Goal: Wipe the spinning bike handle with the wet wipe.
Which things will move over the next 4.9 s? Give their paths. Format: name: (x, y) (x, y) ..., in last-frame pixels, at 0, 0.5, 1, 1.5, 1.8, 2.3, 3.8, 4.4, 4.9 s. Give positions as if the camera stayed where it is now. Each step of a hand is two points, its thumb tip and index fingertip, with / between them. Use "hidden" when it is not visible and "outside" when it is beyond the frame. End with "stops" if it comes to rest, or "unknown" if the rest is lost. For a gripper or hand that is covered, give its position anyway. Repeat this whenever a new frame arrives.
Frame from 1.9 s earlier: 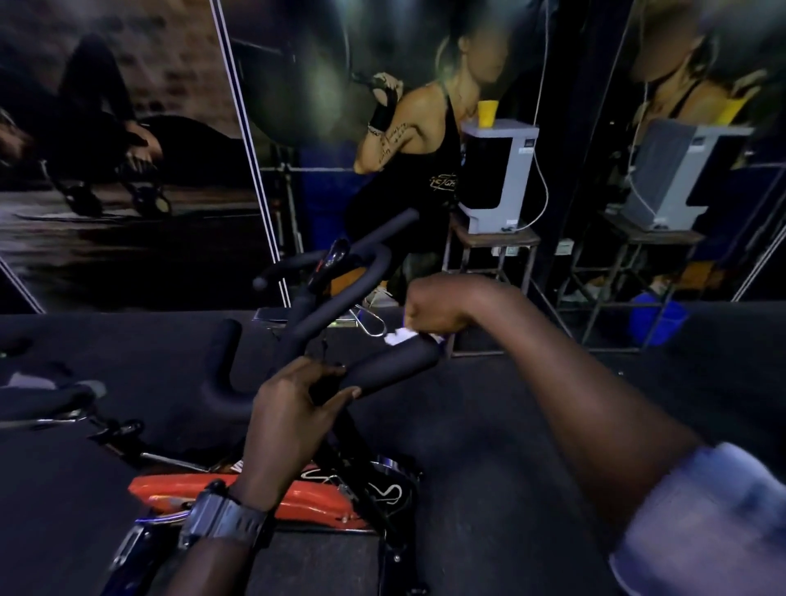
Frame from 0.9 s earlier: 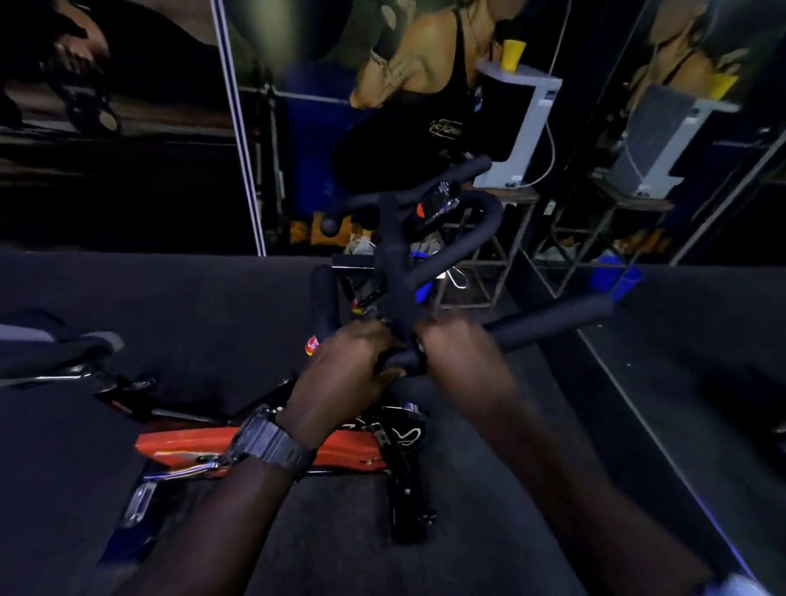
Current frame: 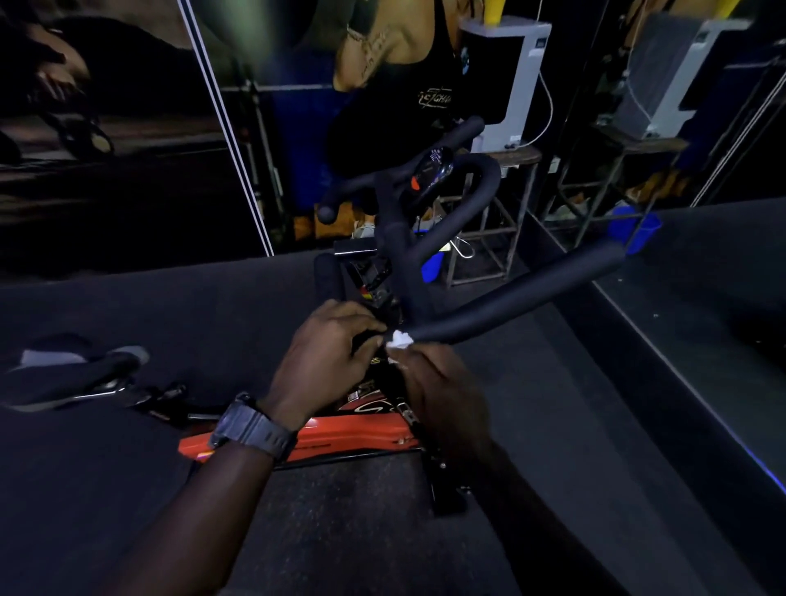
white wet wipe: (400, 340) (404, 324) (331, 330) (308, 315) (318, 262) (344, 298) (387, 244) (378, 242) (438, 210)
left hand: (378, 338)/(383, 329) (341, 334)/(349, 318) (301, 315)/(308, 293) (298, 300)/(304, 284) (305, 291)/(324, 268) (325, 288)/(336, 269) (380, 242)/(390, 223) (385, 236)/(398, 217) (414, 244)/(421, 233)
right hand: (403, 364)/(397, 352) (406, 342)/(402, 335) (356, 335)/(344, 339) (325, 330)/(321, 337) (339, 267)/(331, 270) (362, 306)/(356, 310) (390, 243)/(392, 251) (367, 253)/(366, 254) (443, 216)/(447, 218)

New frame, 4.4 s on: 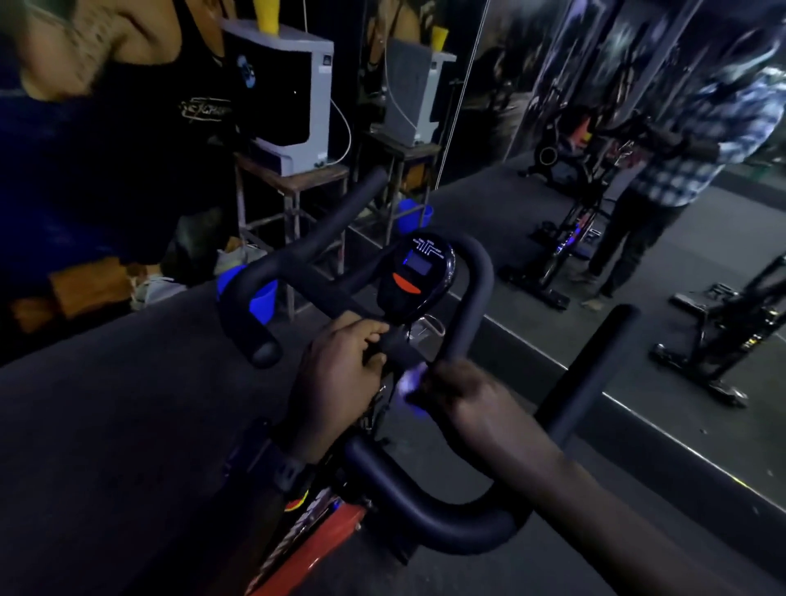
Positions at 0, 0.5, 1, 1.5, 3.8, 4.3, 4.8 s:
white wet wipe: (413, 383) (456, 314) (484, 294) (490, 260) hidden hidden (340, 280)
left hand: (378, 357)/(389, 329) (448, 364)/(456, 351) (444, 341)/(459, 323) (455, 343)/(465, 317) (328, 252)/(337, 257) (333, 241)/(348, 245) (336, 245)/(350, 249)
right hand: (409, 407)/(400, 405) (471, 322)/(473, 322) (476, 324)/(460, 313) (489, 264)/(473, 270) unknown

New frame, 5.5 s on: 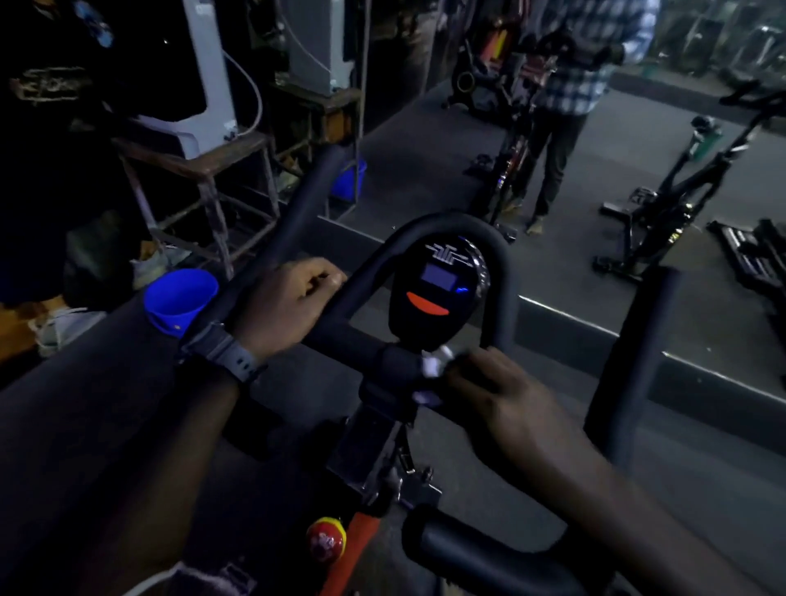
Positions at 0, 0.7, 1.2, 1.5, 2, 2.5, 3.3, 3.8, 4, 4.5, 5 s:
white wet wipe: (434, 367) (410, 374) (394, 301) (402, 286) (414, 261) (442, 392) (349, 412) (297, 346) (242, 344) (216, 320) (191, 297)
left hand: (339, 274)/(347, 286) (379, 287)/(378, 285) (386, 255)/(399, 270) unknown
right hand: (439, 402)/(430, 381) (429, 395)/(416, 378) (397, 334)/(394, 309) unknown

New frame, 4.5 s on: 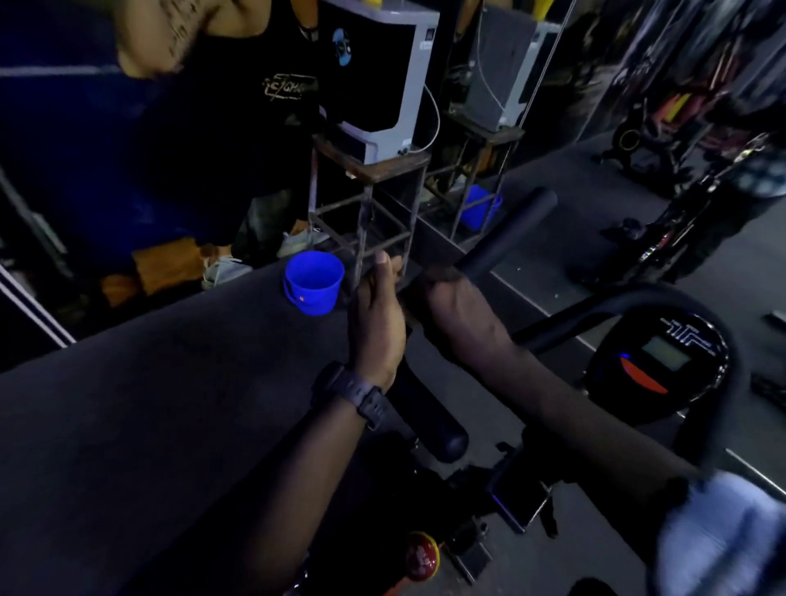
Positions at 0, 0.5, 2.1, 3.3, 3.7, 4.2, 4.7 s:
white wet wipe: (414, 320) (398, 293) (459, 432) hidden (481, 233) (558, 203) (557, 209)
left hand: (382, 254)/(408, 262) (326, 292)/(372, 297) (388, 348)/(415, 341) (483, 201)/(485, 232) (466, 205)/(497, 230) (458, 201)/(489, 223) (462, 202)/(489, 229)
right hand: (415, 309)/(416, 319) (412, 284)/(413, 283) (461, 462)/(450, 427) (460, 277)/(467, 267) (477, 247)/(482, 245) (550, 202)/(538, 213) (542, 219)/(539, 216)

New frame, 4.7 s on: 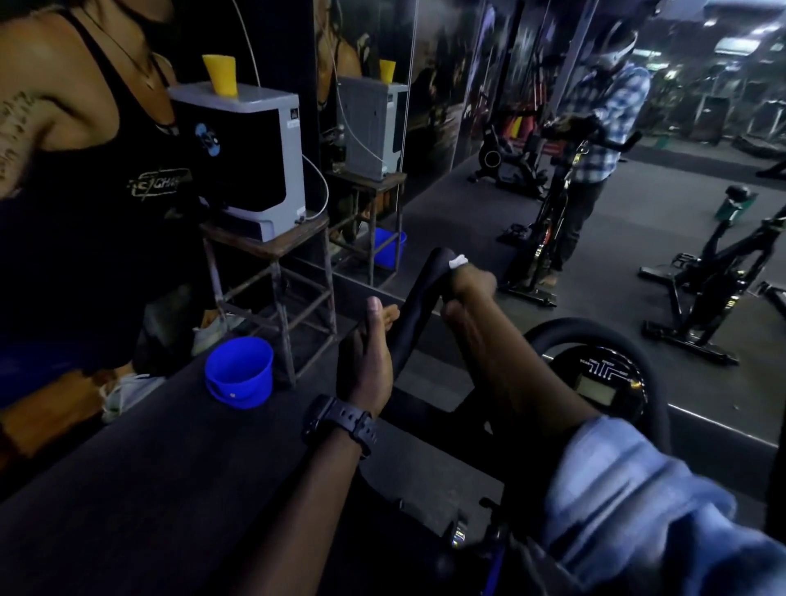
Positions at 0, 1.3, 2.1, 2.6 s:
white wet wipe: (458, 262) hidden outside hidden
left hand: (370, 296)/(404, 306) (341, 439)/(354, 419) outside unknown
right hand: (448, 272)/(445, 272) (379, 476)/(370, 475) (472, 571)/(437, 570) unknown

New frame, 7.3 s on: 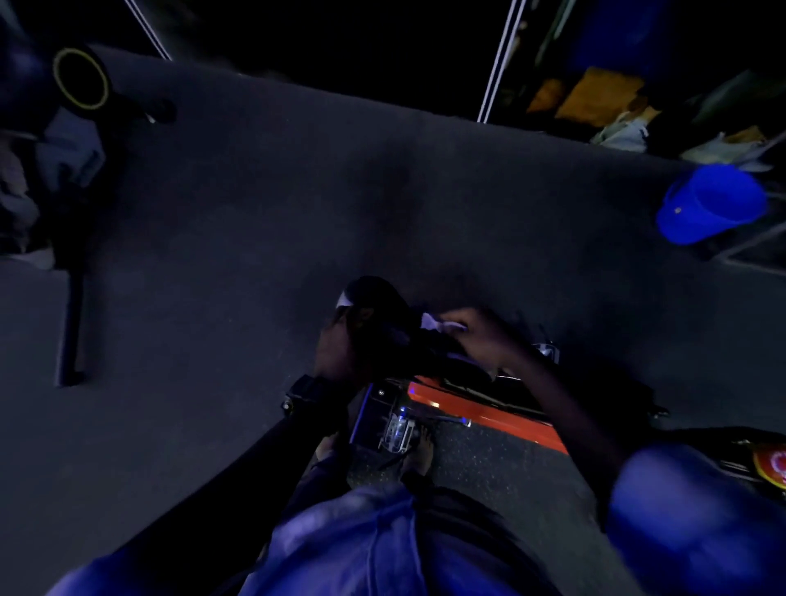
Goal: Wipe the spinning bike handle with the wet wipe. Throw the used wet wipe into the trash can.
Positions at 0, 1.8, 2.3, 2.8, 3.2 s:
white wet wipe: (438, 324) hidden hidden (391, 336) (232, 218)

